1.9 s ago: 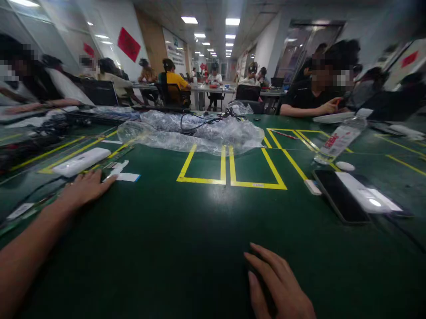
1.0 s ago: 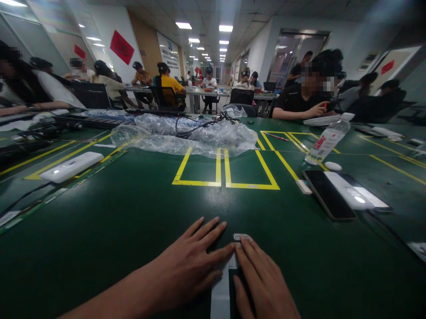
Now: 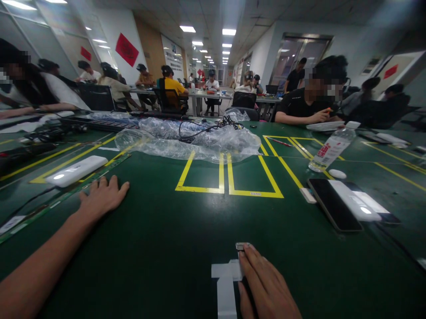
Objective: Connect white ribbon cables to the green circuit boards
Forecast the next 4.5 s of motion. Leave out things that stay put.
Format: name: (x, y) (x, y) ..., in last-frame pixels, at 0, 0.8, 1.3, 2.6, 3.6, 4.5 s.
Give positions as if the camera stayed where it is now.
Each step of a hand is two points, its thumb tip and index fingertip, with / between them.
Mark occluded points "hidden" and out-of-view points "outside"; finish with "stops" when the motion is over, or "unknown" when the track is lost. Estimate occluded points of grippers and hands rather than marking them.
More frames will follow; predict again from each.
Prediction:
white ribbon cable: (226, 281) (224, 280) (226, 286) (224, 285) (223, 283) (225, 291)
long green circuit board: (75, 190) (158, 221) (204, 238) (204, 241) (203, 243) (201, 250)
right hand: (243, 284)/(238, 253) (240, 290)/(237, 256) (242, 295)/(233, 265) (232, 297)/(231, 264) (240, 292)/(231, 260) (237, 303)/(234, 270)

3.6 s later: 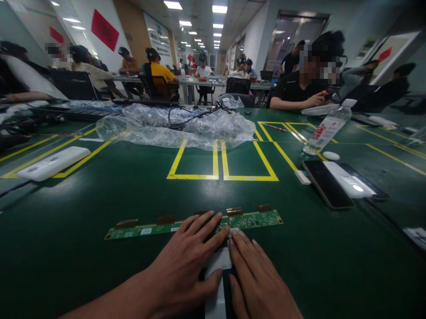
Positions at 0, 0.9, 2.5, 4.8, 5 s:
white ribbon cable: (218, 264) (220, 272) (211, 254) (217, 271) (217, 272)
long green circuit board: (194, 225) (193, 233) (180, 220) (190, 217) (191, 218)
left hand: (214, 269)/(232, 228) (216, 278)/(230, 237) (210, 253)/(212, 214) (216, 261)/(221, 218) (218, 261)/(224, 220)
right hand: (235, 271)/(227, 242) (234, 282)/(230, 251) unknown

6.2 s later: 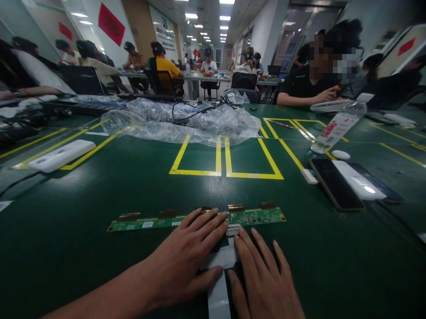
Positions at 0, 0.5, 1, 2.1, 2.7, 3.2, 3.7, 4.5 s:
white ribbon cable: (220, 262) (216, 262) (217, 264) (113, 172) (177, 203) (222, 272) (218, 270) (215, 263)
long green circuit board: (198, 220) (197, 222) (195, 225) (66, 181) (67, 173) (67, 173) (113, 189) (200, 220)
right hand: (231, 272)/(232, 238) (228, 272)/(230, 237) (230, 270)/(228, 235) (266, 264)/(258, 244) (259, 264)/(251, 245) (244, 273)/(238, 244) (237, 272)/(235, 241) (236, 271)/(235, 239)

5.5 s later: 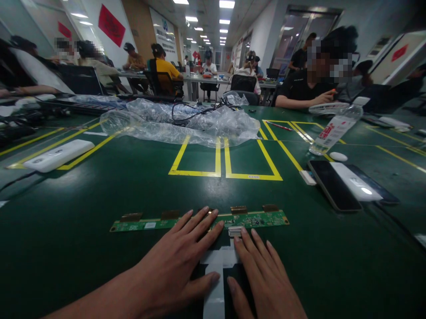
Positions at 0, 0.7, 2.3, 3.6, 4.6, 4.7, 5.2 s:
long green circuit board: hidden (199, 225) (50, 178) (75, 175) (198, 223) stops
right hand: (235, 276)/(232, 239) (232, 271)/(230, 237) (254, 268)/(249, 251) (239, 272)/(237, 237) (235, 276)/(232, 240) stops

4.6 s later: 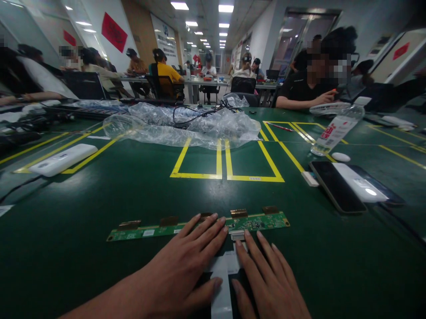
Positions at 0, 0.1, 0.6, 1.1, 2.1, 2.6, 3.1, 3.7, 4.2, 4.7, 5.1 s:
white ribbon cable: (222, 270) (221, 270) (222, 270) (220, 271) (223, 270) (156, 184) (112, 175) (209, 243) (223, 268) stops
long green circuit board: (199, 227) (199, 227) (197, 228) (199, 228) (197, 234) (105, 197) (58, 185) (67, 178) (67, 178) (94, 181) (195, 224)
right hand: (237, 279)/(234, 244) (236, 279)/(234, 243) (236, 280)/(234, 244) (234, 281)/(234, 243) (251, 271)/(246, 242) (254, 271)/(248, 248) (252, 273)/(246, 249) (252, 272)/(246, 244) (240, 275)/(237, 240) (236, 275)/(236, 238) (239, 275)/(237, 241)

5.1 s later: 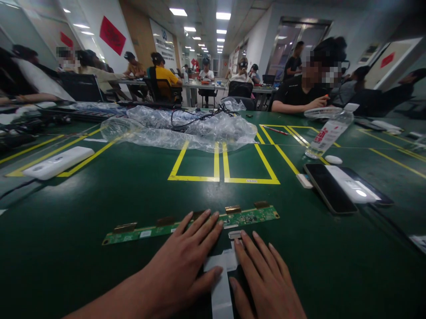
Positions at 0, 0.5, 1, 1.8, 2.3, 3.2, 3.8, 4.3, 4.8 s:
white ribbon cable: (222, 269) (218, 267) (218, 270) (198, 229) (108, 176) (147, 184) (221, 268) (221, 272) (219, 271)
long green circuit board: (193, 225) (194, 229) (192, 231) (150, 218) (57, 184) (62, 183) (62, 183) (113, 198) (174, 215)
left hand: (222, 270)/(229, 224) (222, 280)/(231, 228) (221, 285)/(231, 228) (194, 224)/(191, 197) (104, 176)/(87, 170) (143, 185)/(144, 173) (208, 254)/(224, 225) unknown
right hand: (235, 275)/(233, 242) (231, 277)/(230, 240) (231, 275)/(227, 239) (247, 272)/(240, 244) (245, 275)/(238, 247) (244, 274)/(236, 247) (240, 275)/(233, 241) stops

